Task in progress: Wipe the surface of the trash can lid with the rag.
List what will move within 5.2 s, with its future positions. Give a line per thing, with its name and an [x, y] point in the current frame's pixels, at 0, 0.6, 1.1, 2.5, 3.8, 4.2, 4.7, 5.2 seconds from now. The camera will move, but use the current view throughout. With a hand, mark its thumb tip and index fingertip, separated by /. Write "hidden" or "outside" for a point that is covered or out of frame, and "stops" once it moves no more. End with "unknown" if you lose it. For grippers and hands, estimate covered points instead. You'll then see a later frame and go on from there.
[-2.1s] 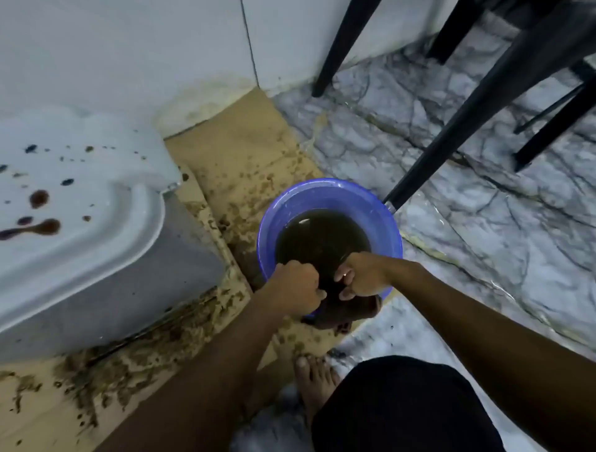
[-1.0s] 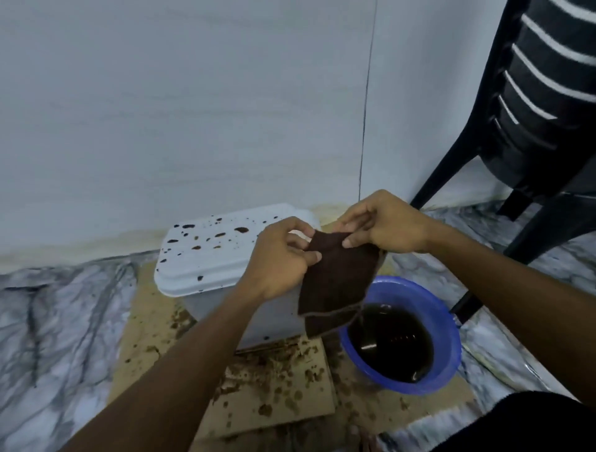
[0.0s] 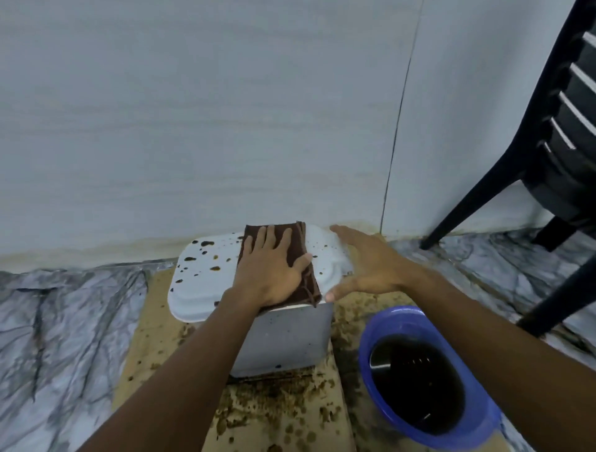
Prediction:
brown rag: [281, 261] [269, 270] [287, 273] [289, 272] [319, 261] [319, 268] [271, 276] [283, 273]
left hand: [307, 250]/[287, 225] [291, 264]/[281, 235] [318, 278]/[315, 245] [312, 277]/[304, 242] [353, 253]/[340, 222] [352, 266]/[349, 235] [283, 259]/[265, 235] [297, 264]/[283, 235]
right hand: [324, 299]/[329, 228] [321, 304]/[331, 232] [322, 304]/[332, 236] [350, 289]/[338, 239] [357, 251]/[342, 239] [353, 229]/[340, 232] [316, 247]/[307, 230] [325, 249]/[315, 235]

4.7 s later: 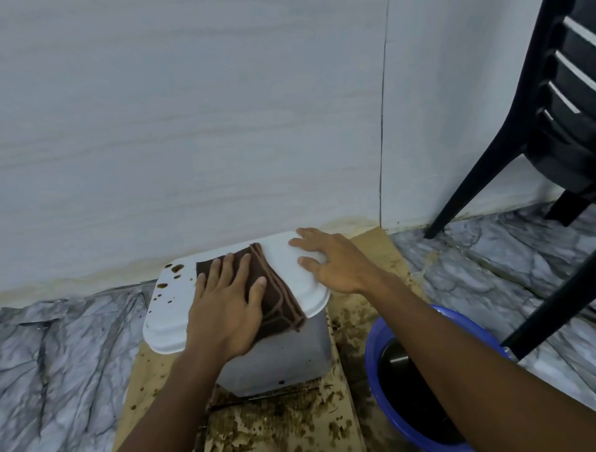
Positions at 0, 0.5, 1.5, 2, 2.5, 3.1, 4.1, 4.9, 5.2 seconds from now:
brown rag: [251, 294] [264, 289] [313, 277] [314, 276] [238, 297] [228, 302] [229, 291] [237, 302] [190, 319]
left hand: [261, 275]/[244, 249] [276, 279]/[262, 247] [351, 288]/[353, 272] [344, 270]/[340, 241] [242, 273]/[225, 250] [241, 298]/[229, 262] [241, 261]/[226, 237] [252, 288]/[241, 255] [205, 319]/[195, 281]
right hand: [300, 256]/[289, 238] [309, 256]/[297, 243] [338, 232]/[324, 237] [341, 235]/[340, 247] [313, 252]/[305, 239] [301, 258]/[293, 244] [267, 269]/[255, 251] [270, 265]/[257, 252] [269, 263]/[256, 252]

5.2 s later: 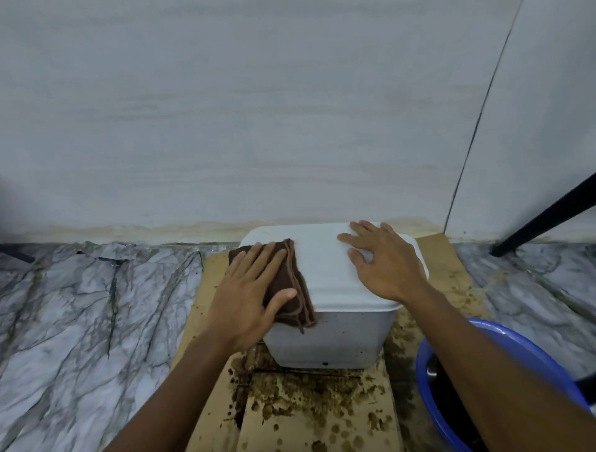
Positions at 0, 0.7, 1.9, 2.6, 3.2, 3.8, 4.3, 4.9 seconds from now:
brown rag: [275, 281] [332, 276] [280, 282] [287, 272] [284, 270] [271, 278] [308, 274] [258, 286]
left hand: [291, 284]/[280, 247] [362, 282]/[345, 240] [298, 288]/[287, 249] [293, 244]/[269, 223] [296, 248]/[277, 223] [274, 263]/[265, 241] [324, 256]/[312, 233] [267, 290]/[264, 249]
right hand: [352, 245]/[339, 232] [374, 243]/[361, 232] [373, 242]/[365, 235] [351, 243]/[345, 221] [351, 244]/[345, 220] [343, 246]/[336, 224] stops

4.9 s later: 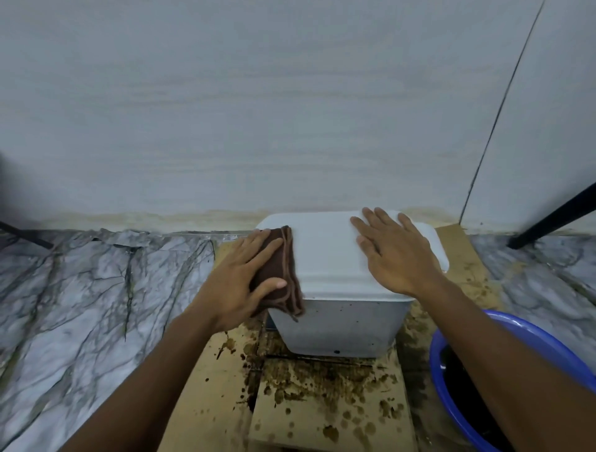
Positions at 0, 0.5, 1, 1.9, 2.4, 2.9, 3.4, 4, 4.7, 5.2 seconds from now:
brown rag: [273, 271] [311, 268] [310, 267] [278, 273] [308, 268] [303, 267] [293, 247] [306, 261] [293, 256] [306, 269]
left hand: [283, 275]/[278, 235] [333, 277]/[325, 237] [331, 275]/[325, 234] [291, 291]/[277, 243] [330, 275]/[325, 237] [333, 268]/[318, 228] [304, 212]/[298, 215] [333, 267]/[322, 226] [316, 224]/[296, 204] [321, 230]/[293, 217]
right hand: [363, 234]/[355, 213] [364, 235]/[356, 213] [365, 234]/[357, 213] [365, 232]/[355, 213] [365, 233]/[356, 213] [366, 233]/[356, 213] [341, 280]/[342, 233] [363, 232]/[362, 221] [331, 281]/[342, 241] [366, 238]/[363, 215]

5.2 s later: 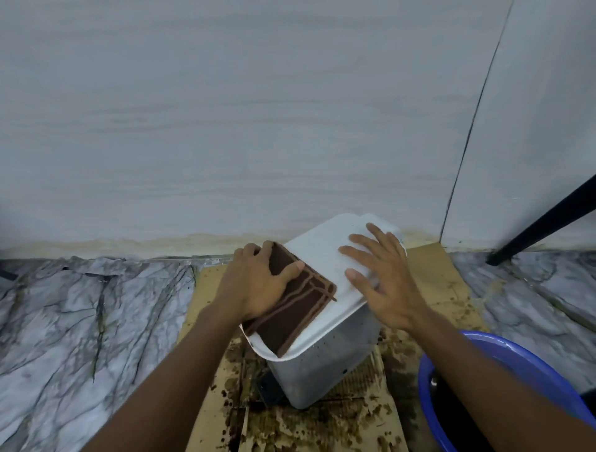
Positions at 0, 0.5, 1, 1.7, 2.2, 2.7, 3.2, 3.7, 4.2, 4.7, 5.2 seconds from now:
brown rag: [287, 300] [280, 287] [286, 296] [299, 297] [297, 313] [293, 315] [298, 316] [305, 312] [305, 307] [297, 314] [290, 318]
white lidded pedal trash can: [321, 306] [315, 304] [302, 290] [307, 290] stops
left hand: [301, 259]/[273, 245] [295, 245]/[282, 262] [290, 262]/[255, 239] [307, 270]/[261, 242] [321, 322]/[302, 273] [304, 332]/[289, 276] [322, 326]/[300, 278] [343, 323]/[316, 278] [358, 306]/[319, 265] [325, 324]/[295, 279] [311, 328]/[295, 286]
right hand: [346, 267]/[344, 243] [324, 268]/[382, 250] [316, 256]/[322, 225] [330, 260]/[338, 231] [331, 262]/[313, 246] [332, 291]/[321, 258] [331, 292]/[318, 261] [337, 286]/[321, 261] [337, 257]/[320, 254] [335, 271]/[321, 259] [335, 272]/[320, 260]

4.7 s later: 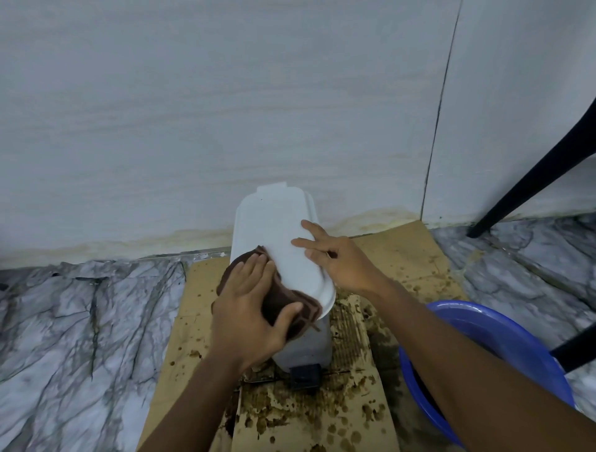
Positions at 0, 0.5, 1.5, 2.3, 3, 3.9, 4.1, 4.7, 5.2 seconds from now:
brown rag: [270, 294] [263, 299] [275, 295] [254, 302] [254, 303] [265, 291] [243, 304] stops
left hand: [296, 301]/[267, 263] [283, 306]/[267, 269] [303, 313]/[285, 256] [278, 324]/[257, 268] [274, 319]/[253, 267] [296, 297]/[279, 255] [258, 310]/[249, 264] [268, 314]/[250, 259] [263, 307]/[251, 261]
right hand: [306, 252]/[292, 242] [306, 252]/[292, 243] [308, 253]/[294, 242] [309, 252]/[294, 242] [308, 253]/[294, 242] [301, 259]/[292, 240] [296, 259]/[283, 246] [292, 271]/[286, 249] [296, 268]/[286, 249]

